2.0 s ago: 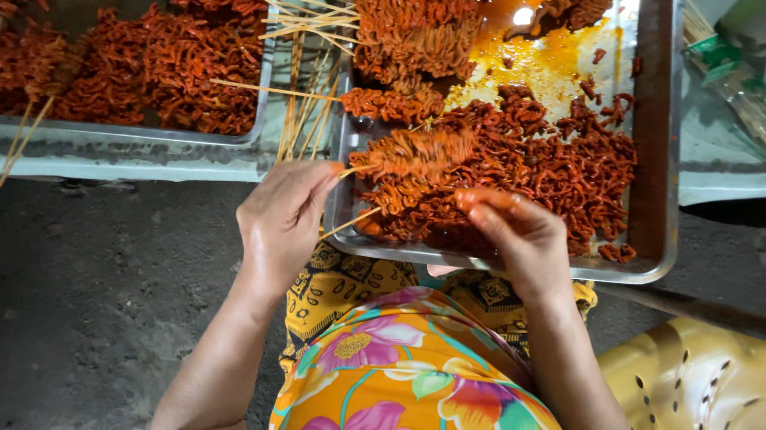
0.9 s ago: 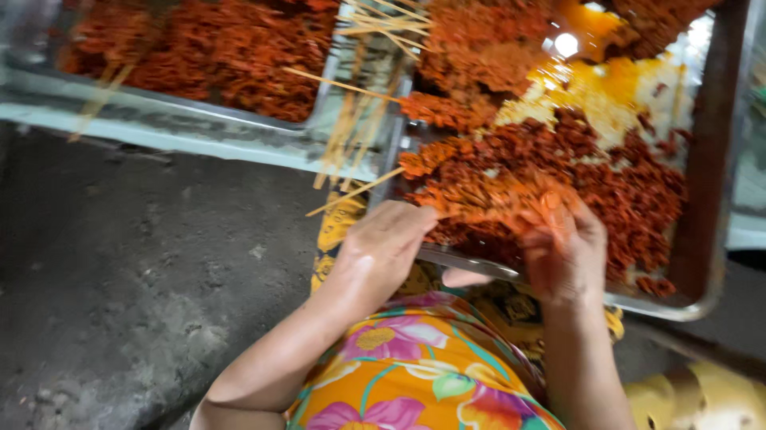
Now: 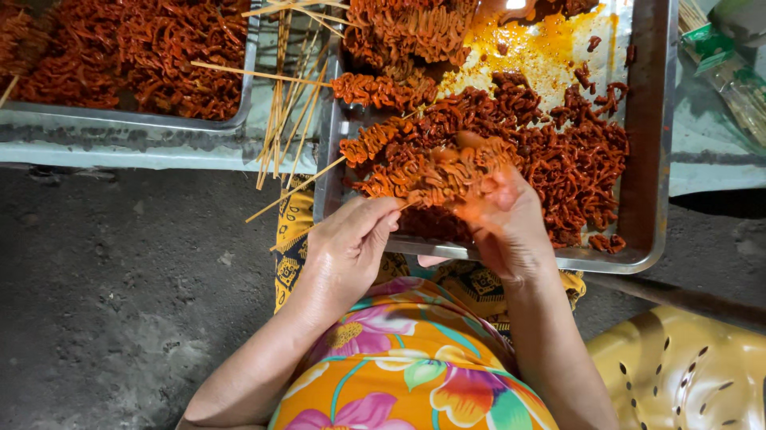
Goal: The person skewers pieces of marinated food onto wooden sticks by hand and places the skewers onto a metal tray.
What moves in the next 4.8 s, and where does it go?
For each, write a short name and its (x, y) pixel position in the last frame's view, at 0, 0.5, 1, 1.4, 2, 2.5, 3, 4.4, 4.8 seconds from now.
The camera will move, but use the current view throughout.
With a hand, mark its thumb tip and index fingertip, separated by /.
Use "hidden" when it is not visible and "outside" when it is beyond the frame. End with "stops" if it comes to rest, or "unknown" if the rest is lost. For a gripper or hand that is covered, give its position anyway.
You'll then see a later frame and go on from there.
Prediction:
skewer of orange marinated intestines: (455, 176) (453, 182) (149, 103) (188, 77) (186, 85) stops
skewer of orange marinated intestines: (373, 141) (373, 141) (373, 141) (373, 141) (373, 141) (382, 146) (388, 134) (393, 164) (393, 164)
skewer of red-orange marinated intestines: (381, 91) (381, 91) (381, 91) (381, 91) (381, 91) (381, 91) (381, 91) (389, 108) (390, 113)
left hand: (394, 217)/(394, 204) (386, 222)/(385, 205) (139, 183)/(136, 176) (173, 134)/(156, 117) (309, 177)/(305, 158) (327, 182)/(329, 172) (328, 182)/(331, 173) (306, 136)/(308, 126) (307, 141)/(310, 135)
right hand: (479, 196)/(488, 167) (497, 184)/(505, 153) (490, 195)/(493, 181) (491, 198)/(492, 187) (446, 216)/(450, 205) stops

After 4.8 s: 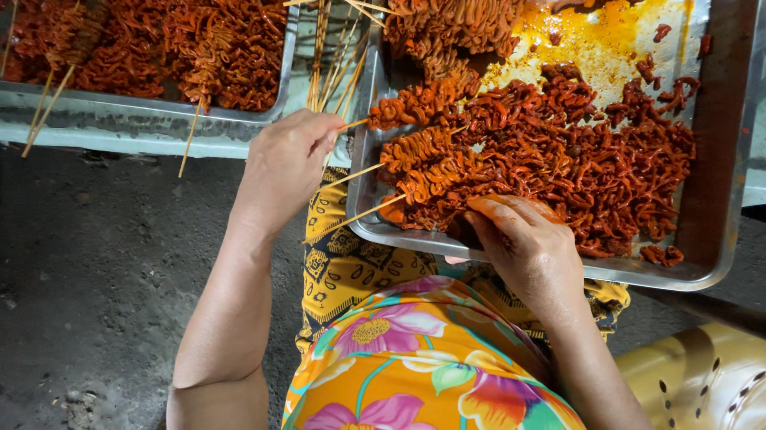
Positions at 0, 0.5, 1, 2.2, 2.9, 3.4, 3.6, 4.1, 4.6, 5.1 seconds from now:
skewer of red-orange marinated intestines: (421, 103) (425, 122) (425, 122) (425, 122) (425, 122) (425, 122) (425, 122) (416, 124) (433, 137) (416, 131)
left hand: (334, 131)/(338, 125) (353, 273)/(349, 252) (441, 252)/(450, 252) (469, 217)/(473, 227) (466, 212)/(472, 216) (462, 243)/(467, 238) (451, 319)/(458, 312) (344, 156)/(343, 149) (356, 178)/(359, 163) (350, 160)/(349, 151)
right hand: (474, 220)/(476, 202) (472, 224)/(478, 207) (477, 220)/(482, 206) (482, 233)/(486, 223) (479, 229)/(486, 220) (478, 234)/(482, 224) (474, 237)/(482, 228) (473, 239)/(478, 222) stops

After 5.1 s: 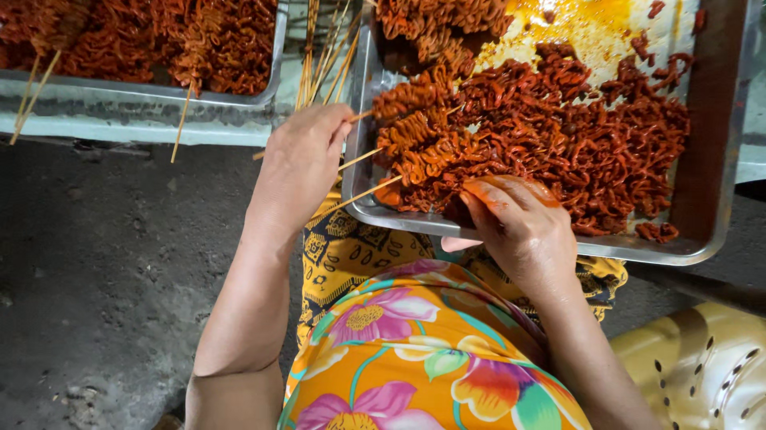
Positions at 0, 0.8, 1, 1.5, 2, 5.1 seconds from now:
skewer of orange marinated intestines: (433, 160) (449, 146) (453, 132) (487, 152) (500, 160) (430, 166)
left hand: (347, 125)/(346, 115) (379, 193)/(380, 184) (379, 189)/(377, 177) (402, 200)/(400, 187) (416, 209)/(420, 194) outside
right hand: (467, 202)/(475, 187) (463, 202)/(472, 189) (467, 206)/(473, 195) (493, 182)/(506, 154) (495, 179)/(505, 159) (530, 219)/(541, 202)

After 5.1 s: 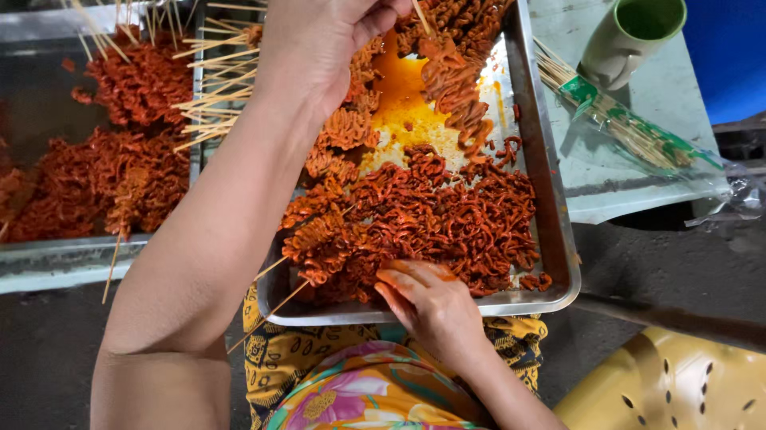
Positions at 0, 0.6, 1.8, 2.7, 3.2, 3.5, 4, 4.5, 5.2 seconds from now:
long skewer of orange intestines: (455, 90) (381, 176) (331, 228) (269, 215) (236, 194) (247, 204) stops
left hand: outside (266, 78)/(274, 80) (209, 204)/(212, 196) (154, 192)/(156, 189) (149, 180)/(154, 181) (190, 209)/(185, 201) (225, 298)/(218, 291) (268, 290)/(266, 284) (262, 276)/(264, 254)
right hand: (382, 291)/(386, 275) (437, 258)/(460, 213) (387, 251)/(392, 229) (399, 241)/(402, 223) (395, 245)/(397, 234) (398, 243)/(397, 225) (396, 245)/(396, 229) (413, 247)/(410, 234) (404, 248)/(401, 235)

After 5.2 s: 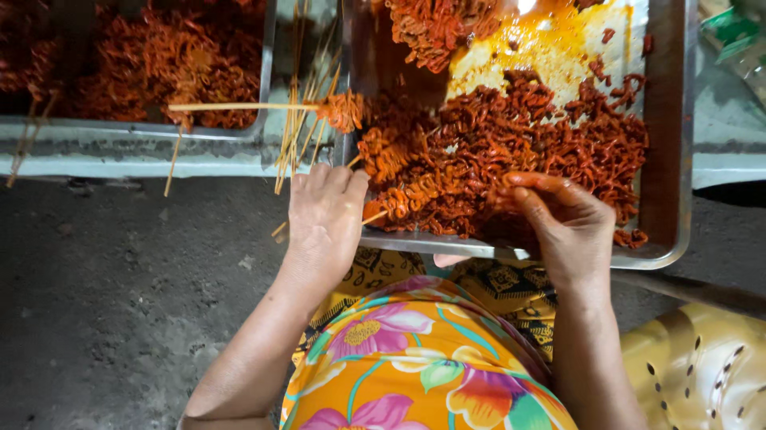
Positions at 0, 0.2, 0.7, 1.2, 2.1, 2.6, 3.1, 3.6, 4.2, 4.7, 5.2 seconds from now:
skewer of orange marinated intestines: (416, 193) (424, 189) (429, 193) (426, 187) (414, 177) (413, 178) (412, 179) (413, 182) (435, 193) stops
strand of orange marinated intestine: (502, 192) (504, 191) (498, 192) (505, 193) (511, 185) (504, 183) (510, 176) (512, 183) (510, 174) stops
left hand: (355, 196)/(360, 173) (357, 195)/(362, 180) (368, 190)/(368, 182) (370, 193)/(369, 187) (365, 200)/(363, 193) (364, 204)/(362, 197) (363, 207)/(360, 198) (364, 210)/(361, 201) (386, 222)/(383, 208) (392, 230)/(390, 214) (386, 233)/(385, 218)
right hand: (522, 192)/(520, 178) (519, 193)/(522, 175) (511, 196)/(512, 184) (524, 192)/(519, 181) (532, 185)/(529, 168) (519, 189)/(514, 169) (511, 201)/(519, 182) (521, 193)/(526, 164) (537, 165)/(540, 142) (530, 163)/(529, 143) (530, 170)/(538, 153)

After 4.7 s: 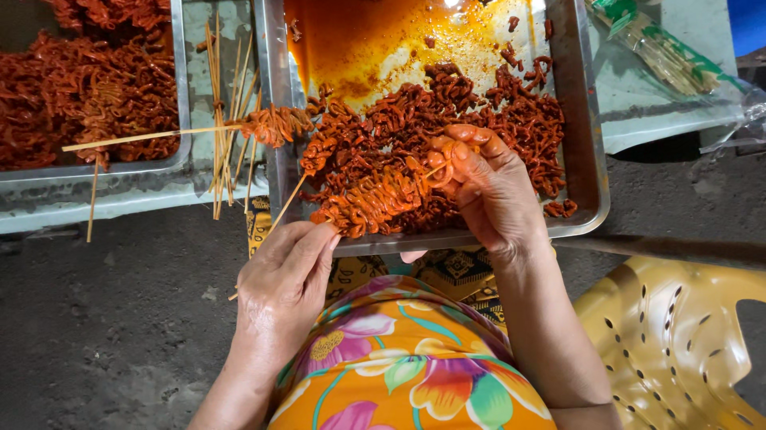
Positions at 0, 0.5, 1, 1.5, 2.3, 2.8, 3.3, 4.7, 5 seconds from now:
strand of orange marinated intestine: (445, 164) (439, 165) (438, 170) (440, 173) (429, 184) (435, 163) (431, 173) (424, 161) (441, 157)
right hand: (461, 150)/(458, 132) (461, 158)/(466, 140) (461, 168)/(457, 145) (470, 162)/(466, 150) (456, 176)/(463, 152) (467, 162)/(459, 128) (460, 164)/(468, 150) (445, 196)/(417, 203) (459, 169)/(453, 161)

